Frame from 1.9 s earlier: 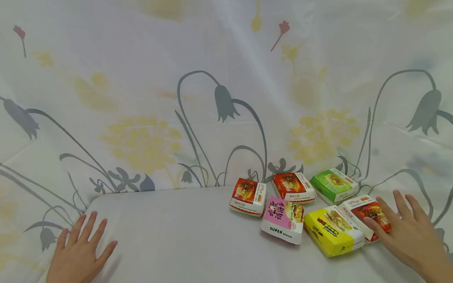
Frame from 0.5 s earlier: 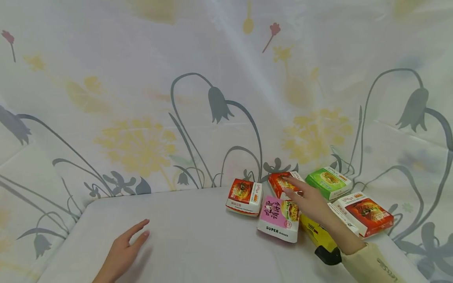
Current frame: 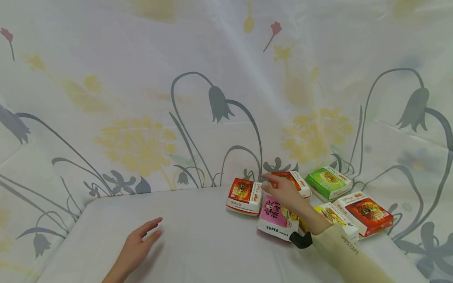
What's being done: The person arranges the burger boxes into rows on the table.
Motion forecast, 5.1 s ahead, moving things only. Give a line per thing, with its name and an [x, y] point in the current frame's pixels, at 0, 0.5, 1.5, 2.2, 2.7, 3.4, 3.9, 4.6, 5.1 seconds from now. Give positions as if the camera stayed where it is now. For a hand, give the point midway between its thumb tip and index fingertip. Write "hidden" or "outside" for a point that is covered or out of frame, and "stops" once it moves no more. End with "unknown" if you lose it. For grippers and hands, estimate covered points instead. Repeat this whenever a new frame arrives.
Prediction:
red and white burger box: [245, 196] [245, 196] [233, 200] [218, 206] [205, 207] [188, 207] [183, 206] [181, 201] [179, 200]
left hand: [165, 222] [179, 221] [202, 215] [202, 213] [193, 209] [182, 203] [178, 202] [177, 201] [176, 199]
right hand: [263, 180] [254, 181] [241, 191] [227, 197] [215, 201] [201, 204] [196, 206] [190, 203] [188, 202]

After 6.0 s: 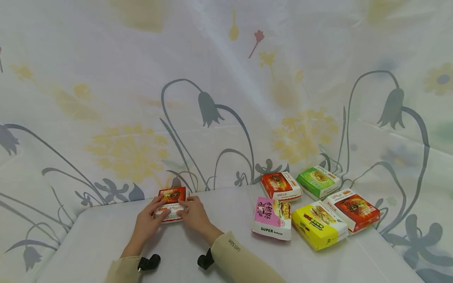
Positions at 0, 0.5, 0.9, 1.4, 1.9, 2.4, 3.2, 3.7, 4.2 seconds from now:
pink burger box: [273, 218] [273, 218] [273, 218] [273, 218] [273, 218] [273, 218] [272, 218] [268, 220] [255, 225]
right hand: [181, 205] [183, 206] [188, 206] [206, 199] [238, 194] [270, 195] [277, 206] [272, 207] [259, 211]

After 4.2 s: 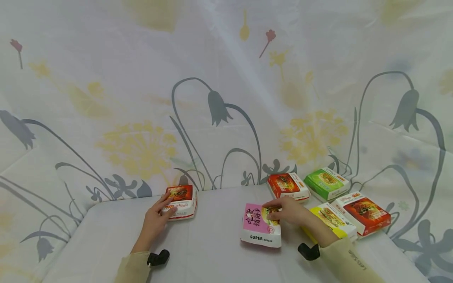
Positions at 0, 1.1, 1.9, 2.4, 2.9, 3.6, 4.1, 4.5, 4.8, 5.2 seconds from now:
pink burger box: [262, 225] [210, 233] [190, 236] [185, 237] [179, 238] stops
left hand: [177, 200] [176, 200] [174, 201] [164, 211] [173, 227] [173, 230] [170, 230] [171, 230] [173, 231] [175, 230]
right hand: [266, 211] [218, 217] [200, 220] [194, 221] [188, 222] [189, 224] [191, 226] [191, 227] [191, 229] [195, 232]

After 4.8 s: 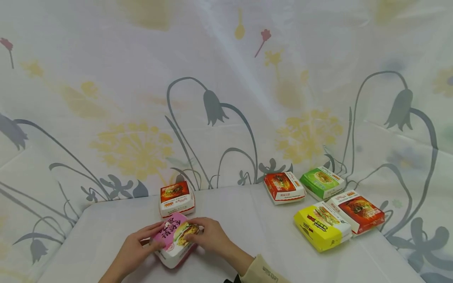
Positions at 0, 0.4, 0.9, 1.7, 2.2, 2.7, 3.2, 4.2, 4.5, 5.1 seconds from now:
red and white burger box: [285, 187] [285, 187] [285, 187] [285, 187] [285, 187] [285, 187] [285, 187] [284, 188] [284, 188] [276, 190]
right hand: [188, 229] [191, 232] [190, 238] [187, 230] [188, 231] [201, 218] [234, 190] [286, 175] [286, 180] [279, 184]

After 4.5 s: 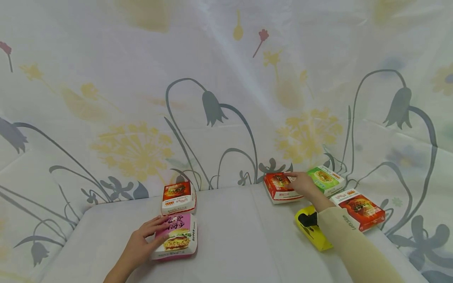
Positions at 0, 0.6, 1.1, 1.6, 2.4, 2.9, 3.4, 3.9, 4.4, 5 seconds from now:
red and white burger box: [284, 188] [276, 190] [258, 193] [245, 195] [232, 196] [231, 196] [228, 195] stops
left hand: [174, 229] [174, 228] [174, 228] [174, 228] [174, 227] [174, 227] [172, 222] [195, 198] [215, 186] [222, 192]
right hand: [286, 180] [279, 183] [263, 188] [251, 191] [239, 192] stops

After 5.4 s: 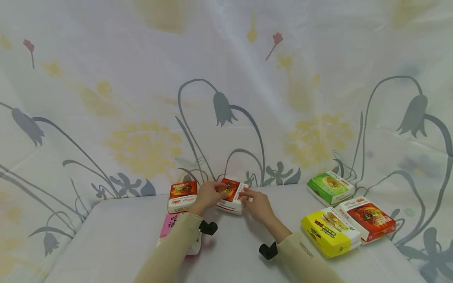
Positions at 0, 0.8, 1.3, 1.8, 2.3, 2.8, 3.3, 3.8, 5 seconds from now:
right hand: [243, 195] [250, 193] [246, 197] [246, 197] [245, 196] [241, 194] [243, 193] [260, 188] [320, 213]

